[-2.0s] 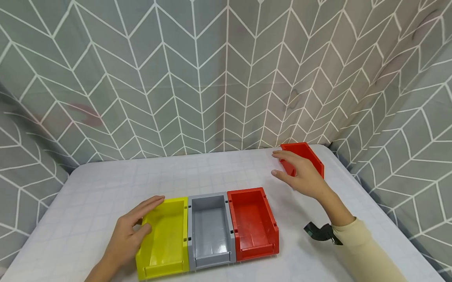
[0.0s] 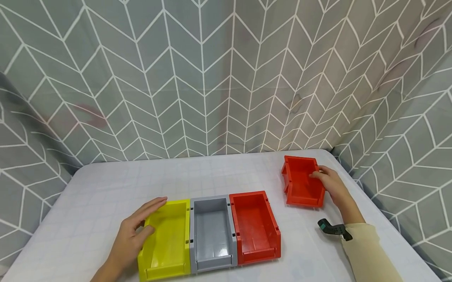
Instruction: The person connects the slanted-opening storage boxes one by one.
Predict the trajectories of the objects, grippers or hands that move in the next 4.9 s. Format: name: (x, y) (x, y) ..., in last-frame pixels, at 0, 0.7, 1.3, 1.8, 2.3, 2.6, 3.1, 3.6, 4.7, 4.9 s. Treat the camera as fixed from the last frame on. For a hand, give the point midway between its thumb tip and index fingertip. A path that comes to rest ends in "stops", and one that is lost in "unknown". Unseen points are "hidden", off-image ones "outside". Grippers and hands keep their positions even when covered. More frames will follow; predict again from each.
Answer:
red storage bin: (304, 182) (303, 186) (294, 195) (291, 204) (289, 206) (288, 206) (288, 206) (288, 208) stops
left hand: (156, 214) (154, 214) (145, 209) stops
right hand: (314, 170) (309, 166) (296, 172) (291, 180) (288, 181) (289, 181) (288, 181) (286, 185) stops

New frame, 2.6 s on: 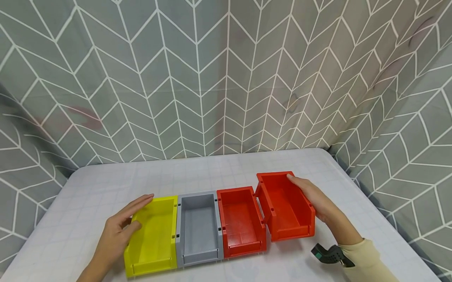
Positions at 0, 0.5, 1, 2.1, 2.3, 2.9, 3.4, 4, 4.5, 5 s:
right hand: (286, 181) (285, 181) (284, 185) (284, 185) (282, 186) (269, 188) (259, 200) stops

